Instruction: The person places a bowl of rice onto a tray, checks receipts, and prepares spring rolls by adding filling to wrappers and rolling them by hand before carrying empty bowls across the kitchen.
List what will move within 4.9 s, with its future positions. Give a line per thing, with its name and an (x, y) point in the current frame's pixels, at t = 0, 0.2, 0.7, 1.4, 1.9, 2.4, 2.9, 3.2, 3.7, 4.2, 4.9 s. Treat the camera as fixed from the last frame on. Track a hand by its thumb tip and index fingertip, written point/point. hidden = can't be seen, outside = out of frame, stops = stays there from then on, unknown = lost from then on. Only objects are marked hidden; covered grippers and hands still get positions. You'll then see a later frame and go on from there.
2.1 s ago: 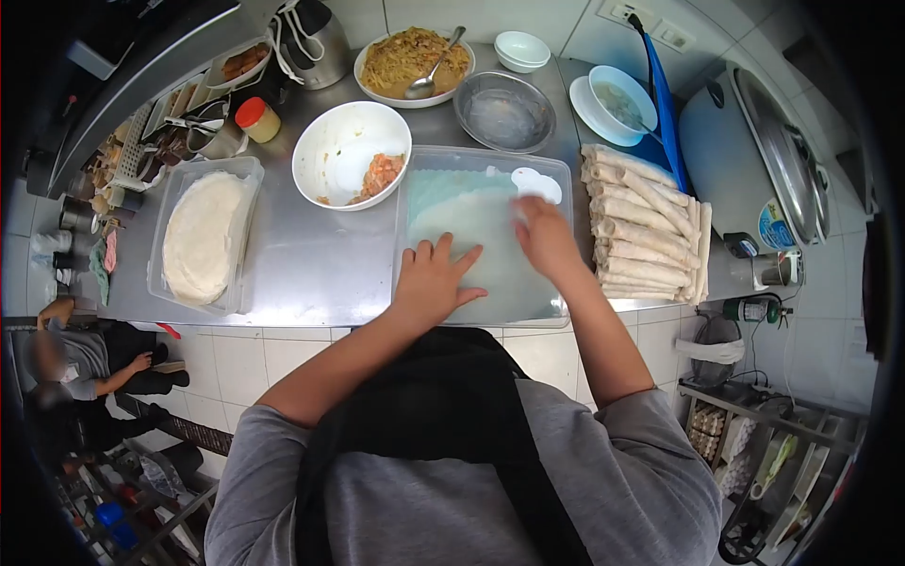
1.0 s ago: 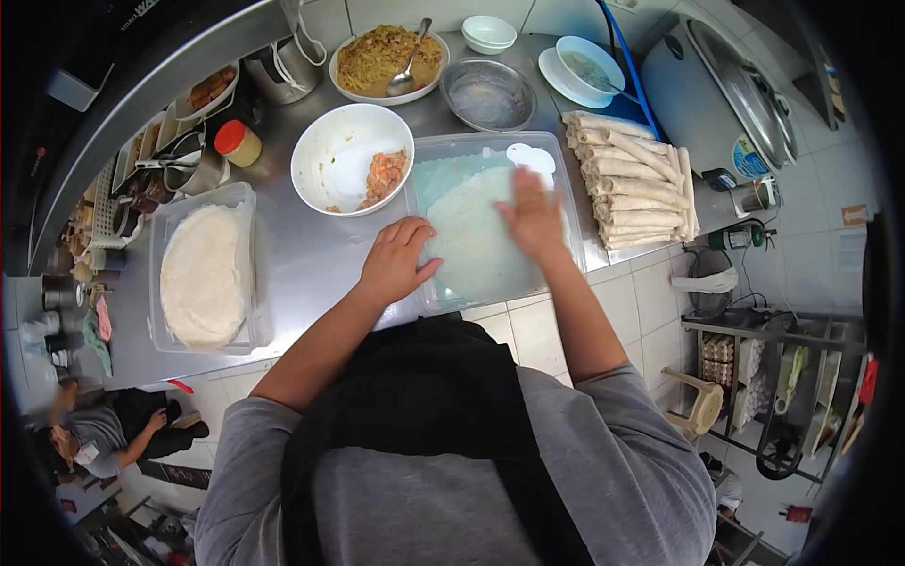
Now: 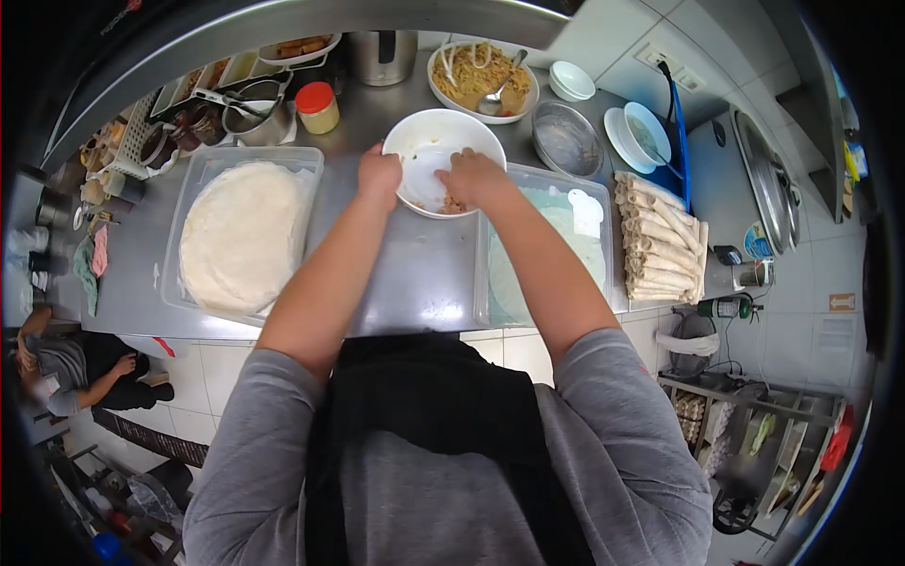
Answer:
portion of pink meat filling: (452, 202) (477, 208) (544, 225) (547, 279) (537, 281) (537, 278) (558, 283) (557, 280) (570, 287) (573, 287) (554, 280)
left hand: (400, 154)/(402, 142) (394, 157)/(398, 137) (403, 151)/(375, 130) (540, 279)/(544, 266) (528, 290)/(534, 270) (523, 281)/(524, 267) (547, 286)/(555, 269) (549, 291)/(558, 275) (563, 295)/(571, 280) (568, 298)/(579, 275) (544, 283)/(551, 263)
right hand: (443, 173)/(451, 160) (409, 202)/(411, 199) (540, 194)/(530, 220) (551, 281)/(557, 265) (537, 290)/(540, 268) (528, 292)/(533, 261) (562, 294)/(567, 273) (559, 301)/(560, 285) (567, 302)/(572, 281) (579, 303)/(583, 291) (560, 295)/(565, 275)

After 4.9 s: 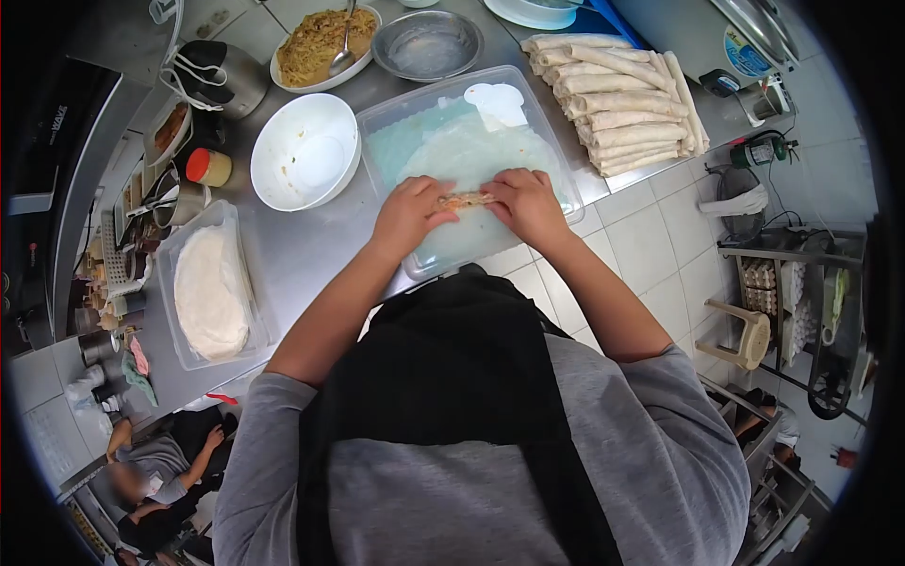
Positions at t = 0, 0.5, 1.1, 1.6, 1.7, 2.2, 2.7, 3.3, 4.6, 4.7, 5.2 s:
thin spring roll wrapper: (478, 173) (478, 173) (478, 173) (478, 173) (478, 173) (478, 173) (467, 183) (461, 157) (479, 214) (476, 214) (457, 195)
portion of pink meat filling: (468, 200) (438, 203) (453, 203) (468, 202) (470, 201) (472, 201) (478, 200) hidden hidden hidden hidden
left hand: (457, 208)/(453, 183) (427, 221)/(424, 198) (424, 215)/(422, 197) (426, 217)/(424, 196) (426, 219)/(427, 195) (425, 223)/(428, 184) (462, 242)/(461, 236) (489, 193)/(493, 176) (462, 230)/(458, 211) (458, 233)/(452, 215) (438, 245)/(433, 214)
right hand: (490, 212)/(483, 187) (445, 217)/(437, 196) (490, 209)/(484, 194) (516, 210)/(511, 188) (520, 209)/(516, 188) (538, 205)/(532, 174) (545, 205)/(537, 188) (507, 162)/(489, 150) (445, 183)/(433, 168) (445, 178)/(432, 164) (462, 235)/(454, 221)

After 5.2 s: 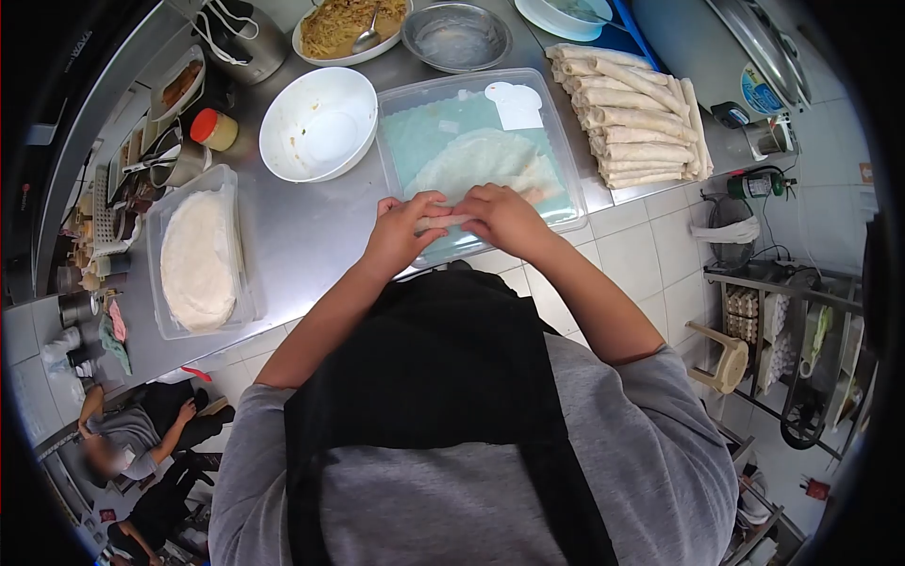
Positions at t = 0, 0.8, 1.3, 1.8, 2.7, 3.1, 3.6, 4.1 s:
thin spring roll wrapper: (478, 184) (490, 195) (488, 178) (490, 180) (490, 160) (483, 141) (447, 94) (333, 149)
left hand: (444, 234)/(443, 202) (442, 203)/(440, 187) (468, 201)/(477, 161) (476, 239)/(493, 194) (483, 194)/(484, 150) (484, 164)/(483, 125) (380, 57)/(377, 30) (333, 65)/(360, 63)
right hand: (469, 227)/(463, 212) (544, 201)/(533, 187) (507, 194)/(501, 158) (514, 222)/(499, 194) (503, 190)/(500, 151) (490, 167)/(491, 128) (483, 162)/(481, 158) (417, 250)/(436, 262)

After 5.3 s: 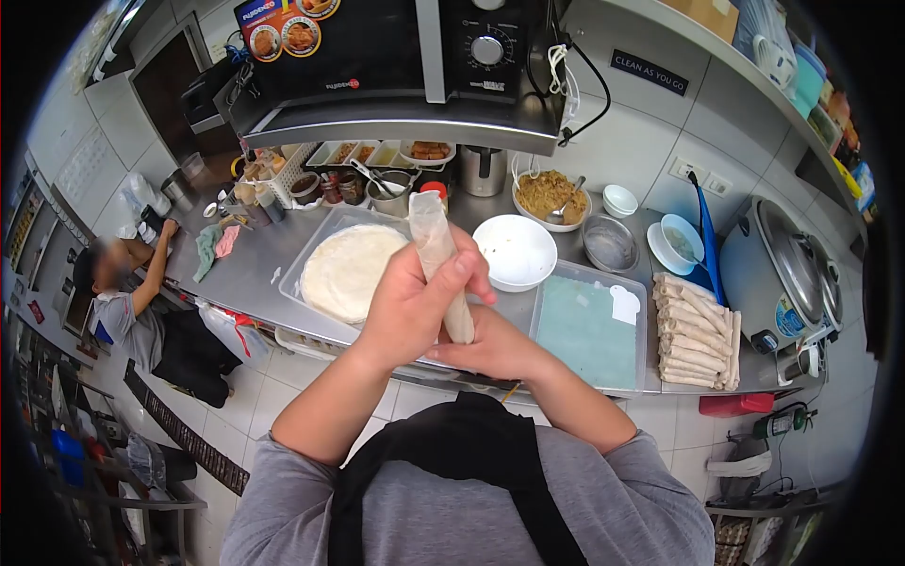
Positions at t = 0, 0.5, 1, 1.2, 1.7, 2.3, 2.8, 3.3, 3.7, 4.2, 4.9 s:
thin spring roll wrapper: (445, 276) (378, 242) (377, 246) (379, 247) (422, 269) (491, 225) (454, 222) (438, 206) (467, 209) (439, 216) (440, 202)
left hand: (467, 247)/(474, 262) (410, 231)/(396, 223) (405, 237)/(387, 229) (422, 243)/(403, 236) (364, 188)/(399, 222) (516, 252)/(517, 237) (472, 223)/(497, 199) (482, 221)/(464, 176) (487, 242)/(463, 167) (471, 222)/(463, 161) (457, 168)/(457, 173)
right hand: (425, 356)/(430, 343) (363, 340)/(377, 243) (412, 243)/(372, 224) (395, 291)/(390, 241) (437, 349)/(426, 298) (540, 266)/(484, 244) (502, 261)/(474, 300) (495, 271)/(498, 251) (507, 279)/(474, 291) (455, 305)/(463, 272) (434, 300)/(446, 264)

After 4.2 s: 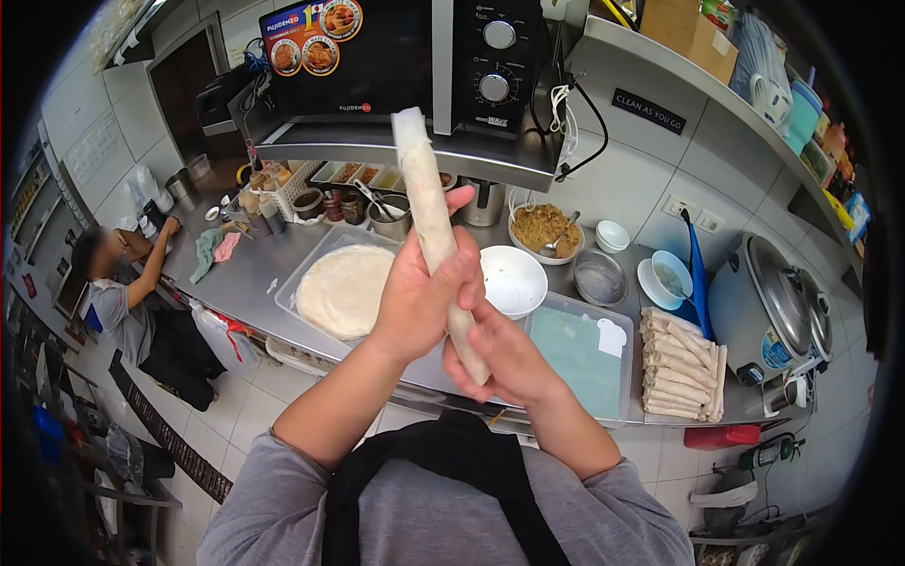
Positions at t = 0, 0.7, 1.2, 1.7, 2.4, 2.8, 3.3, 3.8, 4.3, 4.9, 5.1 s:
thin spring roll wrapper: (438, 243) (440, 231) (440, 256) (440, 292) (442, 266) (380, 256) (300, 296) (215, 331) (200, 332) (233, 303) (244, 307)
left hand: (467, 251)/(464, 195) (458, 201)/(458, 206) (489, 250)/(473, 233) (480, 311)/(485, 244) (467, 287)/(450, 172) (411, 250)/(406, 250) (338, 290)/(314, 278) (183, 312)/(186, 268) (192, 328)/(199, 313) (229, 285)/(229, 278) (233, 287)/(246, 283)
right hand: (447, 327)/(457, 297) (427, 322)/(440, 289) (422, 291)/(464, 269) (477, 308)/(464, 297) (413, 371)/(404, 325) (422, 311)/(427, 235) (294, 334)/(303, 276) (244, 389)/(246, 384) (234, 353)/(213, 322) (373, 254)/(383, 236) (451, 257)/(469, 241)

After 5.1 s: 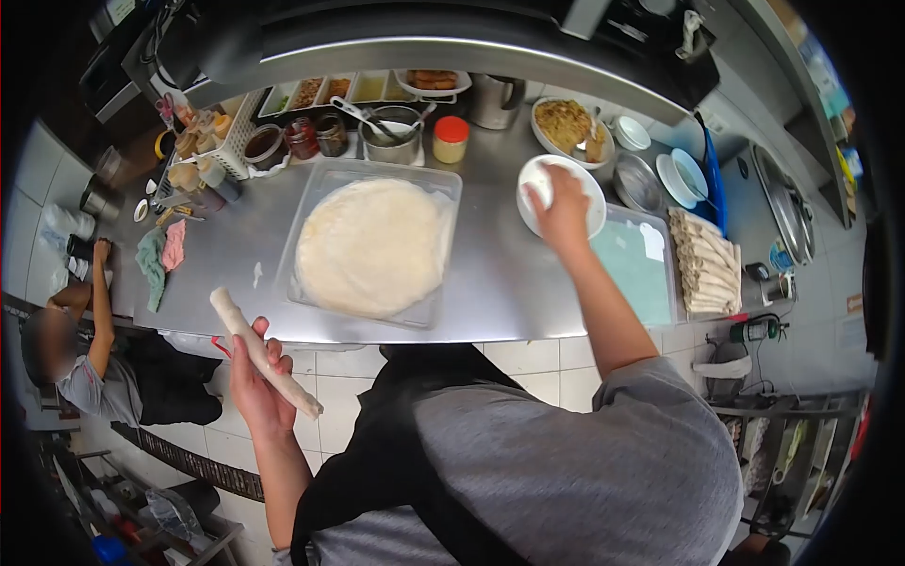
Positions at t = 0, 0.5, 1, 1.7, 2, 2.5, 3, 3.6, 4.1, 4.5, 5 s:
thin spring roll wrapper: (264, 355) (407, 360) (565, 264) (634, 272) (642, 279) (609, 302) (531, 296) (516, 295) (518, 287) (522, 305) (521, 289)
left hand: (234, 339)/(246, 316) (356, 338)/(391, 289) (516, 227)/(540, 192) (623, 226)/(602, 199) (634, 232)/(611, 204) (628, 278)/(615, 258) (517, 316)/(512, 297) (508, 305)/(503, 295) (512, 298)/(511, 282) (517, 319)/(516, 300) (520, 304)/(519, 286)
right hand: (525, 187)/(543, 164) (617, 194)/(630, 196) (623, 210)/(631, 205) (664, 319)/(627, 252) (659, 309)/(650, 234) (635, 284)/(624, 240) (550, 301)/(545, 284) (533, 293)/(525, 283) (532, 288)/(526, 277) (536, 308)/(527, 296) (534, 295)/(527, 280)

